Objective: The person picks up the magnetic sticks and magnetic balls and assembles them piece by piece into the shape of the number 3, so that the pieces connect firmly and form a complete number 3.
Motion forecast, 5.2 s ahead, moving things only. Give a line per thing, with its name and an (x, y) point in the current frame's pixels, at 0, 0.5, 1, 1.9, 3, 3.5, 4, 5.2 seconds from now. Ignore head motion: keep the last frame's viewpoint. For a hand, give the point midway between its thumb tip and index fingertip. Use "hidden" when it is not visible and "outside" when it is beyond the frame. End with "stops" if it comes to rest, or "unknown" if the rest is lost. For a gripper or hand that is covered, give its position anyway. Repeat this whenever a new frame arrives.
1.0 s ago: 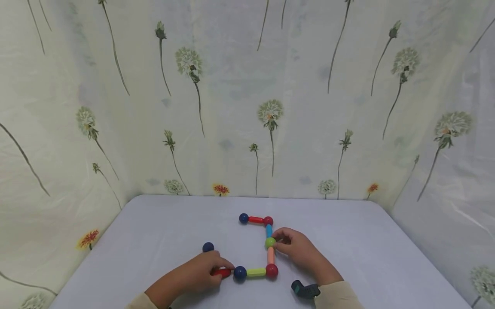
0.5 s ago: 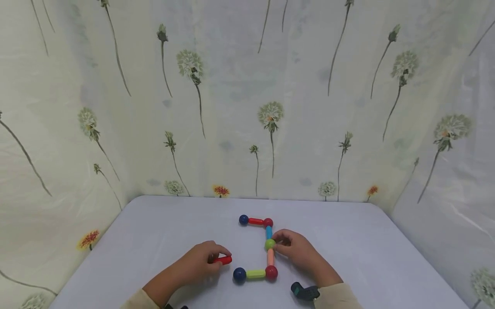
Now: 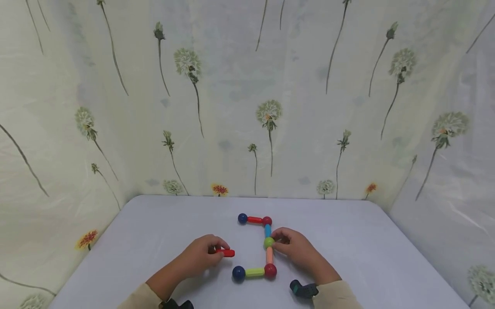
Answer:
red magnetic stick: (226, 253) (235, 245) (244, 240) (251, 241) (255, 242) stops
left hand: (238, 251) (247, 243) (255, 237) (262, 238) (261, 237) (248, 226) (221, 235) (217, 242)

